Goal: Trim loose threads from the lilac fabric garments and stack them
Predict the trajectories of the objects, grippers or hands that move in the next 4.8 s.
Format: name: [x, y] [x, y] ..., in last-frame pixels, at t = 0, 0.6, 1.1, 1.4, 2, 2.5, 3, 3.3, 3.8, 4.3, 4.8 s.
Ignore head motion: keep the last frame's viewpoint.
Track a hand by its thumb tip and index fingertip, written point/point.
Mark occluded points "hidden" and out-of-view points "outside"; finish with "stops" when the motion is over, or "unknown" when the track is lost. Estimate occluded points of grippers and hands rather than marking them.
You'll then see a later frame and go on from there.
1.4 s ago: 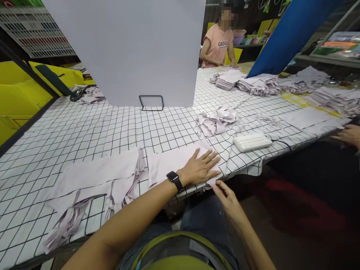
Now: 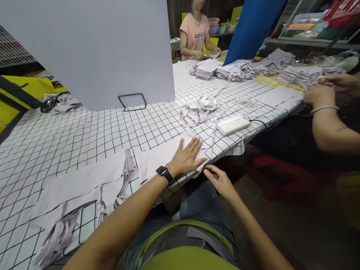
left hand: [207, 159]/[203, 142] [209, 161]/[204, 141] [209, 161]/[204, 142] [205, 153]/[205, 138] [212, 183]/[213, 183] [203, 176]/[206, 175] [198, 170]/[200, 171] [197, 169]/[198, 170] [194, 169]/[196, 170] [188, 158]/[189, 160] [187, 155]/[189, 160]
right hand: [205, 171]/[201, 172] [232, 215]/[235, 227] [271, 225]/[259, 224] [236, 197]/[228, 190] [212, 179]/[209, 174] [207, 171]/[208, 176] [201, 174]/[202, 182] [200, 169]/[203, 178] [198, 170]/[201, 176] [194, 155]/[197, 163] [188, 149]/[194, 158]

